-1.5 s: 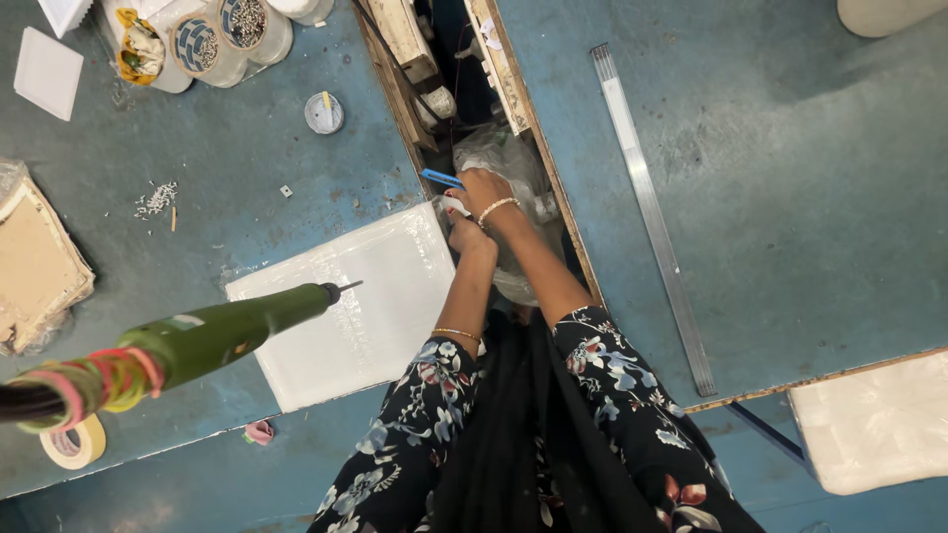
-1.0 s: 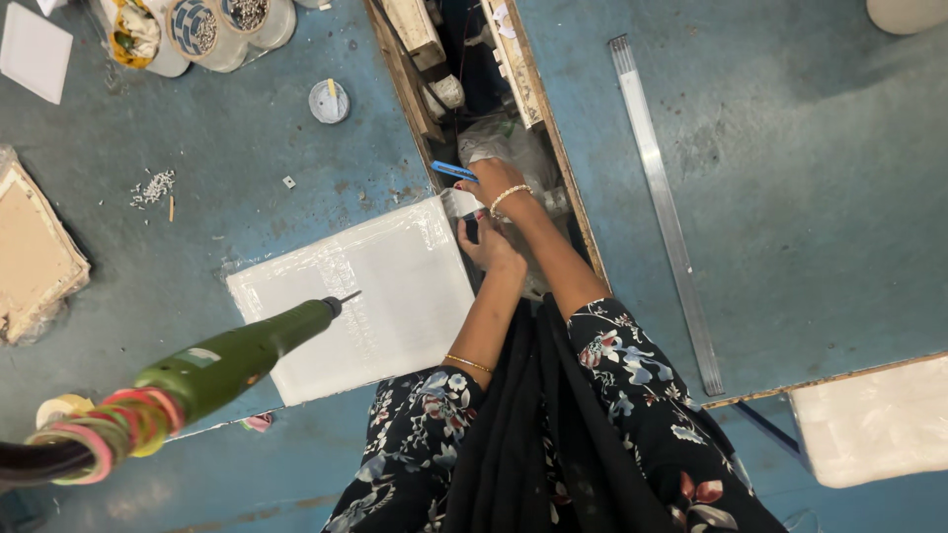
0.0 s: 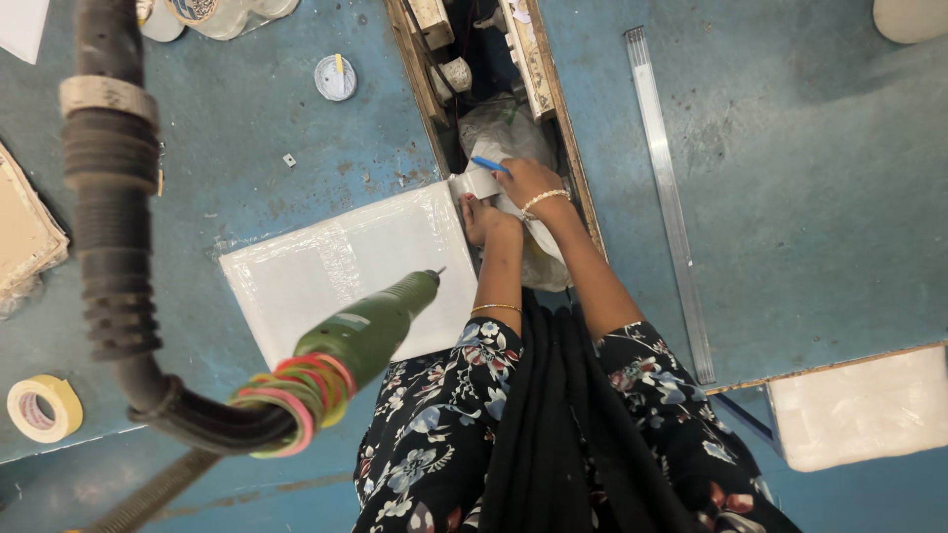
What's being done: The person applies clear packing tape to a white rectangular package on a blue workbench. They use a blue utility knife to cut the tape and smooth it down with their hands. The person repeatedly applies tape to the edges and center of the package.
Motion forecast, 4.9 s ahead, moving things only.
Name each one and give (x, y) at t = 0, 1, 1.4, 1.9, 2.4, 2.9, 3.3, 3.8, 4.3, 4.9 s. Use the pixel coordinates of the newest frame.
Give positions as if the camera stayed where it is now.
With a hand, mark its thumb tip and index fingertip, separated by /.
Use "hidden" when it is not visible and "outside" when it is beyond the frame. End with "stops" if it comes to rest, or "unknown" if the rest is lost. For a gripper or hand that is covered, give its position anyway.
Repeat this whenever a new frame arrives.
blue utility knife: (489, 164) (470, 160) (465, 166) (472, 189) (461, 174) (467, 188) (465, 191) (469, 200) (477, 149) (494, 170)
clear packing tape roll: (486, 173) (475, 186) (469, 194) hidden hidden hidden hidden hidden hidden hidden
left hand: (470, 197)/(465, 192) (470, 202)/(455, 200) (467, 203)/(457, 200) (463, 200)/(458, 195) (465, 200)/(460, 194) (462, 198)/(457, 194) (463, 201)/(454, 194) (464, 202)/(458, 196) (487, 208)/(486, 198) (514, 230)/(514, 224)
right hand: (497, 174)/(502, 172) (464, 183)/(476, 170) (457, 189)/(474, 182) (480, 196)/(483, 195) (471, 180)/(473, 179) (478, 194)/(480, 198) (479, 197)/(482, 203) (484, 206)/(491, 207) (470, 164)/(482, 169) (470, 169)/(481, 171)

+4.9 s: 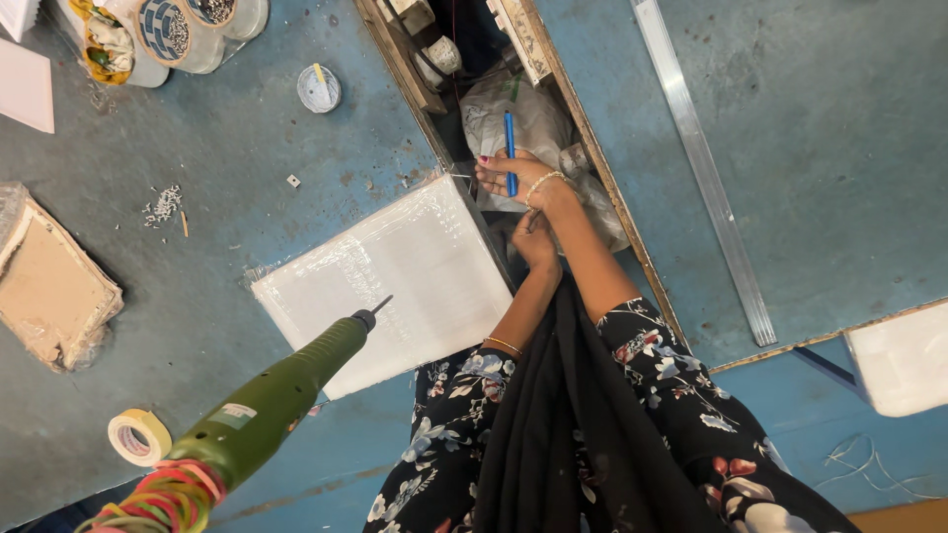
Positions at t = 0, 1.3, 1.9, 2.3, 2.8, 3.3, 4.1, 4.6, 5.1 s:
blue utility knife: (511, 154) (501, 154) (497, 154) (498, 157) (485, 172) (469, 179) (484, 165) (467, 156) (472, 125)
right hand: (485, 159)/(497, 158) (472, 182)/(484, 180) (473, 153)/(479, 158) (471, 167)/(492, 161) (459, 174)/(471, 171) (458, 168)/(454, 176) (482, 187)/(479, 171) (468, 179)/(458, 163) (467, 154)/(464, 155)

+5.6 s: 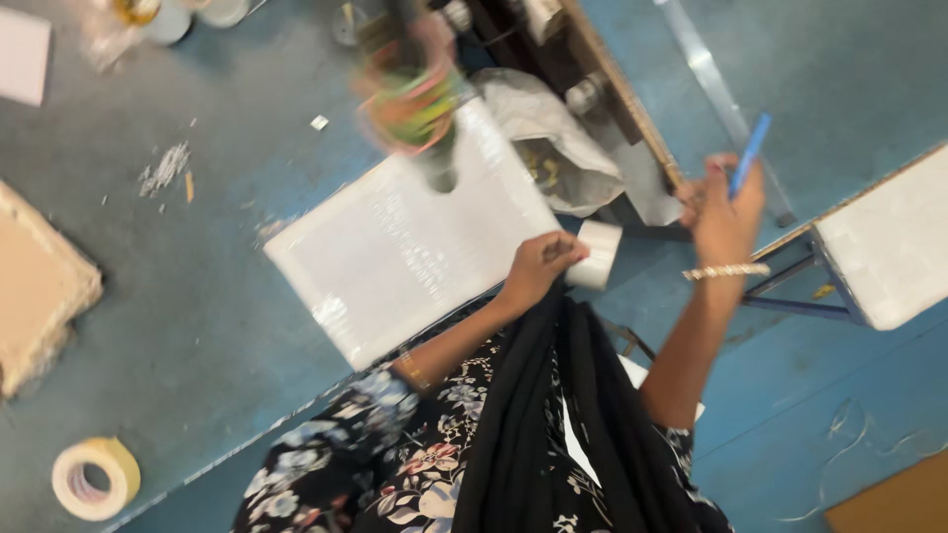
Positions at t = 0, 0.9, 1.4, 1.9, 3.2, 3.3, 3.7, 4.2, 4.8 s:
blue utility knife: (748, 157) (291, 287) (263, 304) stops
clear packing tape roll: (594, 255) (178, 381) (387, 343) (443, 354) (419, 312) (418, 312) (426, 310) stops
left hand: (576, 253)/(579, 252) (161, 393)/(150, 394) (345, 323)/(345, 322) (331, 338)/(331, 338) (357, 329)/(358, 346) (359, 328)/(364, 336) (364, 319)/(371, 321) (368, 328)/(367, 325) (329, 305)/(312, 335)
right hand: (707, 172)/(702, 170) (316, 320)/(290, 289) (385, 383)/(401, 348) (429, 365)/(452, 345) (402, 330)/(435, 299) (401, 329)/(435, 299) (409, 325)/(443, 293) stops

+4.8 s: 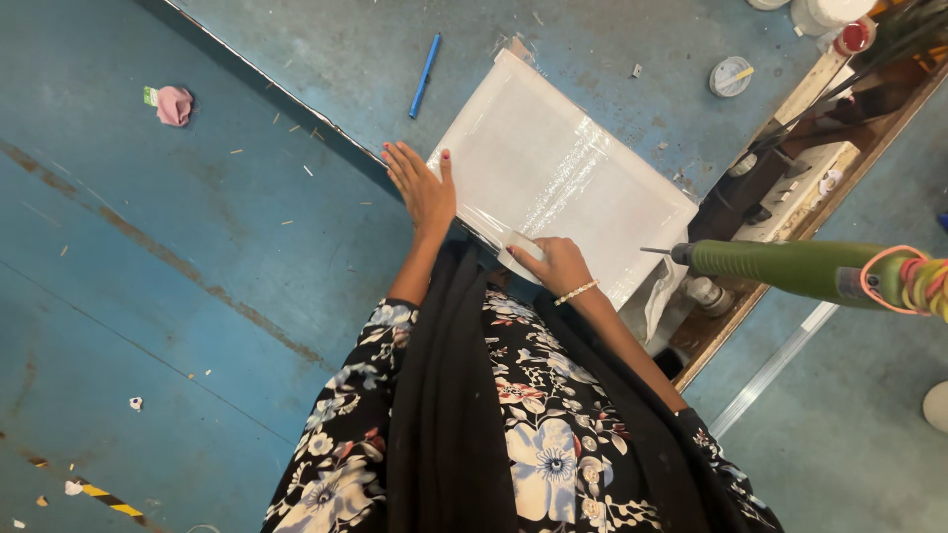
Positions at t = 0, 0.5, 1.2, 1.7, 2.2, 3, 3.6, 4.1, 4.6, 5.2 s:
clear packing tape roll: (521, 255) (571, 291) (618, 325) (621, 318) (619, 316) (625, 319) (620, 313) (611, 319) (609, 327) (616, 333)
left hand: (441, 154)/(392, 144) (455, 152)/(396, 142) (443, 149)/(384, 143) (446, 151)/(387, 144) (447, 147)/(389, 140) (568, 251)/(535, 211) (544, 267)/(566, 245) (425, 173)/(408, 139) (557, 291)/(570, 245) (572, 330)/(610, 327)
right hand: (510, 252)/(535, 262) (555, 288)/(574, 291) (605, 325)/(620, 328) (598, 319)/(615, 322) (593, 315)/(612, 322) (598, 320)/(619, 322) (594, 317)/(614, 317) (591, 318)/(611, 320) (586, 324)/(603, 326) (612, 311)/(611, 320)

